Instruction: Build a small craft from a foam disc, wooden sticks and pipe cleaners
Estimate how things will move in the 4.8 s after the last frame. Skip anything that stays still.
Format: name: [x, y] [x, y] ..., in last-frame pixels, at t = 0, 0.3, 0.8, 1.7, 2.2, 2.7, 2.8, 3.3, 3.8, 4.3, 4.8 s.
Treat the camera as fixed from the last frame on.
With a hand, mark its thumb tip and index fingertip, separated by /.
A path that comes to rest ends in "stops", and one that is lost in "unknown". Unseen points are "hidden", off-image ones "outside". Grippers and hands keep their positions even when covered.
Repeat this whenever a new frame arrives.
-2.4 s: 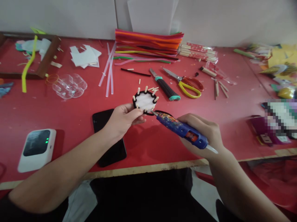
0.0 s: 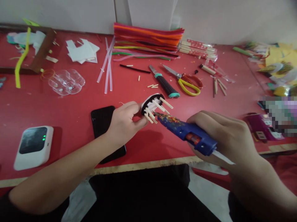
white foam disc with wooden sticks and black trim: [153, 105] [153, 105] [152, 104] [151, 103] [148, 100] [149, 99] [149, 99] [149, 99] [148, 98] [142, 93] [139, 93]
blue hot glue gun: [187, 132] [186, 131] [186, 131] [186, 131] [195, 130] [200, 128] [200, 128] [200, 127] [192, 128] [192, 112] [202, 111]
black pipe cleaner: hidden hidden hidden hidden hidden hidden hidden hidden [155, 115] [169, 110] [159, 107]
left hand: [146, 114]/[143, 119] [147, 115]/[144, 119] [146, 114]/[145, 118] [145, 113]/[146, 114] [143, 111]/[145, 108] [147, 110]/[146, 113] [147, 110]/[147, 113] [146, 110]/[146, 112] [147, 108]/[146, 109] [141, 103]/[142, 102] [141, 102]/[139, 102]
right hand: [186, 132]/[191, 130] [184, 134]/[190, 130] [187, 131]/[192, 131] [186, 132]/[189, 132] [191, 135]/[189, 130] [193, 133]/[194, 132] [193, 132]/[195, 133] [193, 131]/[200, 135] [188, 133]/[191, 129] [208, 114]/[196, 106] [156, 107]/[151, 105]

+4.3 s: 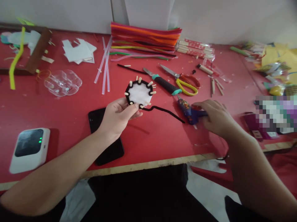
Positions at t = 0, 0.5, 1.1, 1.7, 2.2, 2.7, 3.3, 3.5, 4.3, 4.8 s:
black pipe cleaner: [166, 111] [156, 107] [155, 108] [157, 107] [152, 104] [147, 102] [148, 107] [148, 108] hidden hidden
left hand: [139, 104]/[140, 103] [138, 102]/[137, 103] [139, 105]/[138, 105] [141, 108]/[140, 107] [137, 108]/[138, 107] [134, 104]/[134, 107] [135, 103]/[136, 102] [136, 102]/[136, 103] [139, 106]/[138, 109] [140, 107]/[139, 109]
right hand: [205, 114]/[194, 106] [153, 108]/[149, 106] [153, 108]/[150, 109] [154, 107]/[151, 109] [152, 103]/[151, 107] [150, 105]/[148, 105] [148, 111]/[146, 110] [149, 110]/[145, 110] [148, 107]/[150, 105] [152, 108]/[151, 106]

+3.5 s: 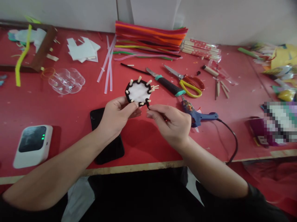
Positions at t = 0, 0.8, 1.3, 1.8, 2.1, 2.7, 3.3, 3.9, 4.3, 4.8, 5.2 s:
white foam disc with wooden sticks and black trim: [138, 93] [144, 96] [145, 96] [145, 97] [144, 97] [145, 98] stops
black pipe cleaner: [150, 109] hidden hidden [163, 112] [164, 112] [164, 112] [162, 113] [162, 114] [164, 111] stops
left hand: [139, 102]/[138, 104] [141, 107]/[140, 110] [142, 108]/[141, 110] [141, 109]/[140, 111] [141, 109]/[142, 110] [145, 109]/[144, 109] [143, 110]/[142, 111] [144, 111]/[143, 111] [142, 108]/[142, 110] [145, 112]/[145, 110] [145, 111]/[144, 110]
right hand: [151, 111]/[147, 111] [150, 108]/[152, 106] [155, 109]/[153, 107] [155, 109]/[151, 107] [155, 108]/[149, 108] [153, 110]/[151, 107] [153, 110]/[150, 111] [152, 112]/[151, 113] [152, 110]/[150, 109] stops

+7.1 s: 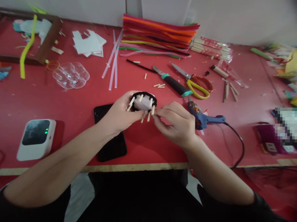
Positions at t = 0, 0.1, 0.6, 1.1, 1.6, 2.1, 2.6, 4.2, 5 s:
white foam disc with wooden sticks and black trim: [143, 103] [143, 102] [142, 102] [141, 101] [142, 103] [142, 104] [141, 102] [135, 96] [134, 94]
black and teal utility knife: [174, 83] [174, 83] [174, 83] [174, 83] [174, 83] [174, 83] [174, 83] [169, 78] [194, 62]
black pipe cleaner: [159, 116] [159, 115] [158, 112] [157, 110] [158, 112] [161, 112] [160, 109] [159, 94] [160, 91]
left hand: [150, 112]/[145, 99] [150, 112]/[144, 99] [152, 110]/[142, 99] [152, 110]/[145, 102] [153, 112]/[144, 100] [152, 114]/[145, 103] [149, 110]/[144, 101] [140, 103]/[139, 95] [142, 99]/[136, 92]
right hand: [155, 114]/[151, 115] [156, 114]/[152, 115] [156, 112]/[153, 113] [156, 111]/[154, 111] [156, 111]/[154, 112] [155, 111]/[154, 113] [156, 109]/[156, 107] [173, 89]/[172, 85] [200, 69]/[205, 61]

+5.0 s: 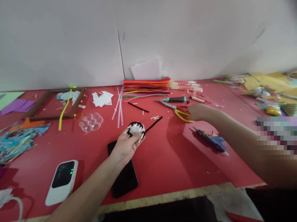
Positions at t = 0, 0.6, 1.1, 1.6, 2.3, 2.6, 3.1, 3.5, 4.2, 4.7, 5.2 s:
white foam disc with wooden sticks and black trim: [136, 129] [132, 127] [137, 130] [140, 131] [141, 132] [140, 132] [137, 131] [137, 131] [136, 131] [136, 131] [142, 132]
scissors with yellow and red handles: [180, 111] [186, 132] [176, 147] [175, 147] [177, 147] [176, 151] [174, 156] [175, 157] [174, 152] [173, 152] [174, 135]
black pipe cleaner: [154, 125] [147, 116] [155, 120] [161, 123] [163, 126] [160, 123] [155, 119] [154, 119] [158, 122] [170, 112] [170, 112]
left hand: [142, 132]/[137, 128] [139, 130]/[134, 127] [143, 133]/[140, 129] [145, 136]/[143, 132] [146, 138]/[144, 132] [146, 136]/[143, 131] [146, 134]/[140, 130] [146, 134]/[139, 130] [146, 134]/[138, 130] [144, 133]/[137, 129] [142, 135]/[140, 130]
right hand: [180, 102]/[181, 96] [184, 136]/[195, 137] [172, 151]/[186, 152] [172, 149]/[182, 148] [178, 148]/[183, 147] [172, 154]/[184, 155] [167, 162]/[186, 164] [168, 165]/[186, 167] [171, 152]/[182, 154] [167, 152]/[182, 157] [176, 138]/[181, 137]

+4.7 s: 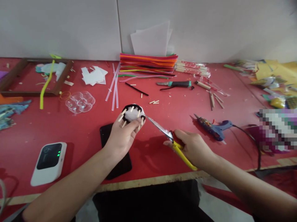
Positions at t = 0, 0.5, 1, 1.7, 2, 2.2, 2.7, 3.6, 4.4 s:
white foam disc with wooden sticks and black trim: [133, 115] [139, 116] [145, 118] [148, 122] [148, 123] [148, 123] [147, 124] [148, 118] [154, 125]
scissors with yellow and red handles: [173, 139] [174, 122] [167, 112] stops
left hand: [142, 117]/[135, 113] [140, 119]/[138, 114] [148, 122]/[146, 113] [152, 121]/[148, 115] [148, 120]/[150, 117] [146, 119]/[150, 119] [141, 114]/[152, 119] [139, 115]/[142, 114] [158, 139]/[151, 117]
right hand: [165, 139]/[180, 144] [176, 125]/[180, 124] [153, 127]/[150, 122] [155, 130]/[153, 128] [155, 128]/[153, 128] [156, 127]/[152, 128] [157, 130]/[151, 127] [153, 131]/[162, 121] [159, 121]/[161, 117]

